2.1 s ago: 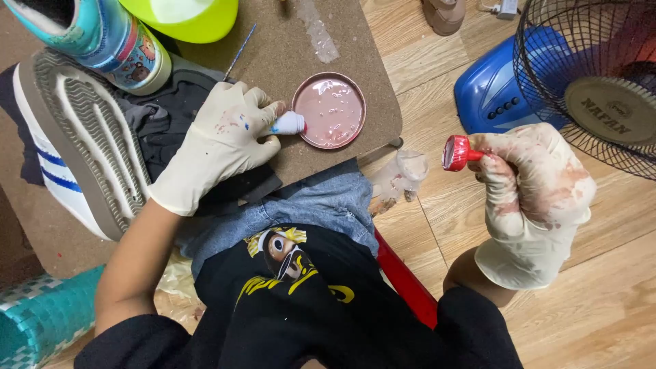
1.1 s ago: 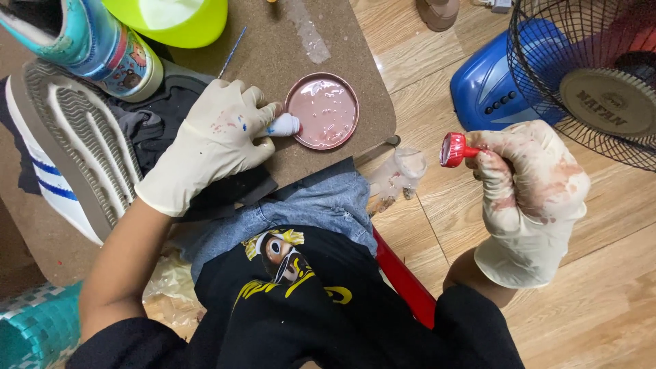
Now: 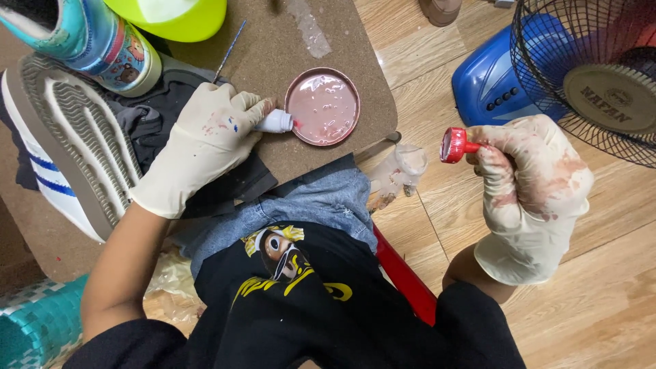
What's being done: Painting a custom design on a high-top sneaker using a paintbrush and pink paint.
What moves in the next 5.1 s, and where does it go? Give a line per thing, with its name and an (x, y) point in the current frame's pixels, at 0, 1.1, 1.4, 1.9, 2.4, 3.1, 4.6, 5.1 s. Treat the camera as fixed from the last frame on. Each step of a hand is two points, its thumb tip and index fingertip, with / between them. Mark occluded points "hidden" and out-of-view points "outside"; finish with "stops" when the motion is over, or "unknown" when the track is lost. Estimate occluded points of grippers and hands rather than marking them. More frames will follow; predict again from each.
small white paint bottle: (274, 122) (288, 120) (287, 119) (284, 118) (284, 119) (278, 119) (273, 116) (270, 111)
red nozzle cap: (456, 146) (447, 146) (447, 146) (450, 144) (454, 143) (457, 141) (455, 133) (444, 129)
left hand: (255, 130)/(268, 101) (293, 122)/(279, 107) (289, 125)/(273, 110) (275, 127)/(272, 103) (282, 123)/(268, 104) (269, 133)/(268, 103) (264, 120)/(266, 99) (264, 126)/(264, 95)
right hand: (464, 141)/(470, 131) (459, 137)/(462, 131) (458, 137)/(463, 128) (459, 139)/(465, 127) (466, 135)/(469, 127) (467, 137)/(470, 124) (470, 124)/(472, 117) (461, 123)/(460, 117)

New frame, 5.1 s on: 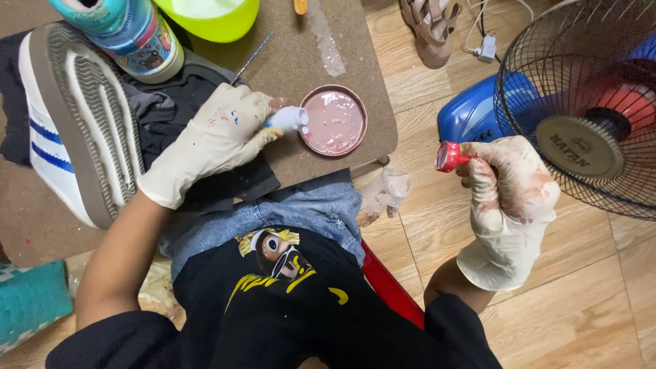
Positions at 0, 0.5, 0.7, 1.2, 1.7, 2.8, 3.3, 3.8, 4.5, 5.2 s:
small white paint bottle: (286, 120) (279, 118) (277, 123) (278, 166) (263, 178) (287, 175) (285, 170) (278, 179) (282, 127) (287, 148)
red nozzle cap: (450, 157) (434, 141) (427, 135) (336, 148) (280, 165) (278, 188) (273, 192) (277, 163) (285, 121) hidden
left hand: (278, 133)/(282, 104) (275, 133)/(284, 103) (276, 144)/(282, 107) (272, 188)/(293, 148) (251, 195)/(285, 157) (272, 141)/(300, 155) (270, 133)/(285, 141) (286, 163)/(287, 181) (252, 110)/(276, 111) (281, 120)/(293, 143)
right hand: (466, 154)/(464, 149) (443, 145)/(443, 136) (439, 134)/(431, 130) (354, 138)/(344, 130) (289, 155)/(279, 151) (278, 216)/(263, 171) (298, 189)/(251, 175) (304, 220)/(244, 201) (266, 145)/(265, 113) (297, 119)/(279, 110)

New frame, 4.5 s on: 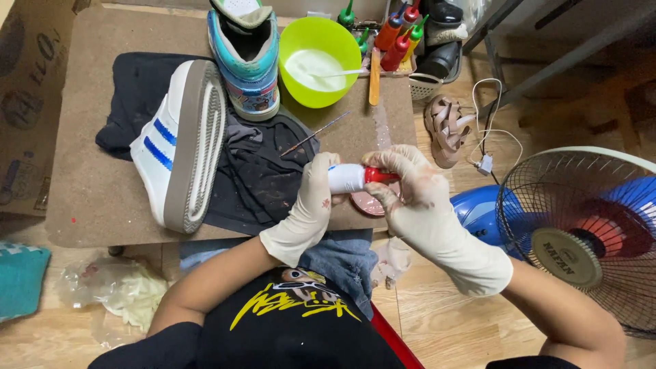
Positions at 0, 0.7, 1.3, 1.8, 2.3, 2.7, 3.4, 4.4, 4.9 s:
small white paint bottle: (344, 178) (356, 195) (327, 176) (322, 213) (362, 168) (361, 124) (367, 169) (385, 114) (390, 53)
red nozzle cap: (376, 175) hidden hidden hidden hidden (393, 131) hidden (409, 122) (408, 57)
left hand: (327, 160)/(342, 166) (358, 173)/(359, 192) (333, 153)/(341, 170) (333, 195)/(335, 218) (342, 150)/(352, 153) (356, 119)/(359, 98) (389, 199)/(380, 195) (401, 86)/(401, 87) (410, 44)/(406, 20)
right hand: (356, 189)/(362, 167) (399, 177)/(384, 168) (348, 142)/(346, 117) (361, 176)/(384, 188) (403, 184)/(399, 178) (404, 134)/(407, 120) (373, 135)/(393, 139) (430, 154)/(423, 160) (419, 54)/(413, 82)

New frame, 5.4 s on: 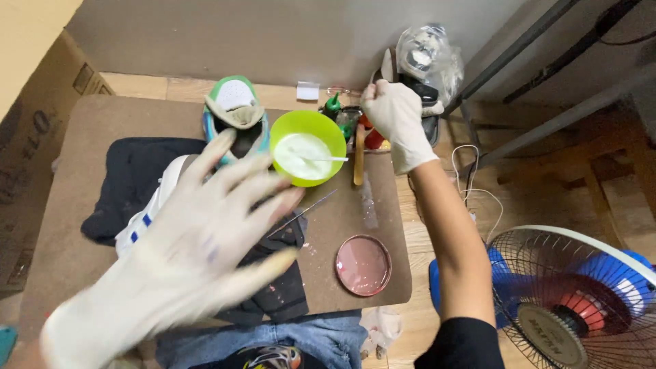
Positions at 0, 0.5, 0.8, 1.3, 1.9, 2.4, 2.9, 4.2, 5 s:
small white paint bottle: (351, 133) (346, 112) (350, 108) (348, 111) stops
red nozzle cap: (362, 127) (353, 101) stops
thin blue paintbrush: (304, 212) (304, 212) (304, 212) (304, 212) (304, 212) (304, 212) (298, 212) (360, 244) (400, 294)
left hand: (287, 265)/(295, 195) (243, 314)/(252, 244) (204, 283)/(231, 253) (205, 268)/(231, 249) (241, 325)/(250, 259) (213, 356)/(212, 334) outside/(213, 365) (266, 246)/(259, 245) (321, 312)/(324, 299)
right hand: (374, 86)/(382, 99) (354, 104)/(370, 102) (348, 110)/(366, 95) (357, 107)/(365, 102) (359, 91)/(366, 80) (338, 198)/(351, 203) (311, 191)/(302, 202) (388, 229)/(363, 238) (443, 268)/(415, 280)

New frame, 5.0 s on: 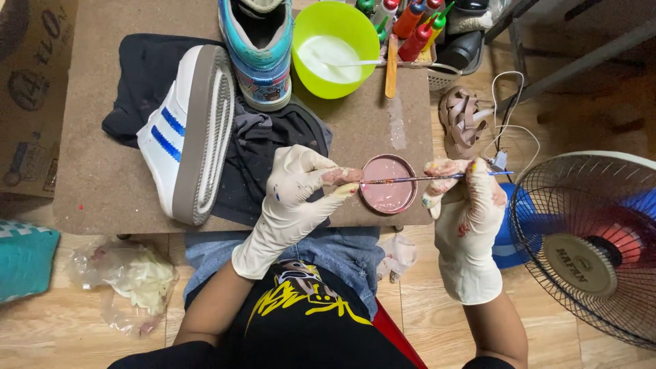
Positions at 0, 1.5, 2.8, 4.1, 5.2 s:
thin blue paintbrush: (433, 177) (409, 191) (406, 186) (403, 185) (407, 192)
left hand: (350, 188)/(355, 173) (374, 272)/(381, 235) (370, 264)/(378, 227) stops
right hand: (481, 156)/(449, 170) (407, 187)/(399, 189) (403, 182)/(395, 183) (403, 181)/(394, 184) (406, 189)/(396, 195)

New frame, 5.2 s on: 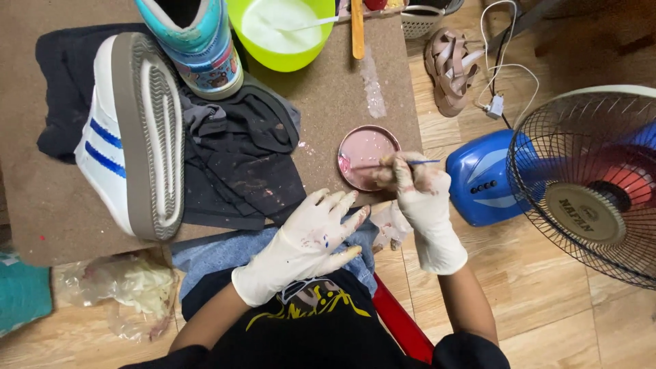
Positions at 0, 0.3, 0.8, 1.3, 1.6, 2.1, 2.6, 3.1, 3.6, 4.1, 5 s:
thin blue paintbrush: (395, 164) (401, 169) (394, 163) (391, 164) (394, 166) (393, 169) (392, 175) (394, 176) (397, 180) (404, 173) (398, 177)
left hand: (361, 251)/(363, 210) (360, 252)/(360, 213) (360, 253)/(362, 214) (359, 252)/(362, 212) (358, 252)/(361, 211) (356, 250)/(359, 209) (357, 249)/(356, 208) (354, 248)/(353, 208) (352, 250)/(349, 209) (315, 259)/(314, 209) (314, 240)/(308, 194)
right hand: (393, 161)/(383, 168) (406, 161)/(392, 164) (396, 158)/(382, 159) (394, 157)/(381, 158) (399, 159)/(385, 159) (392, 160)/(381, 163) (390, 168)/(382, 169) (393, 172)/(384, 172) (395, 179)/(390, 177) (406, 176)/(402, 172) (401, 175)/(394, 176)

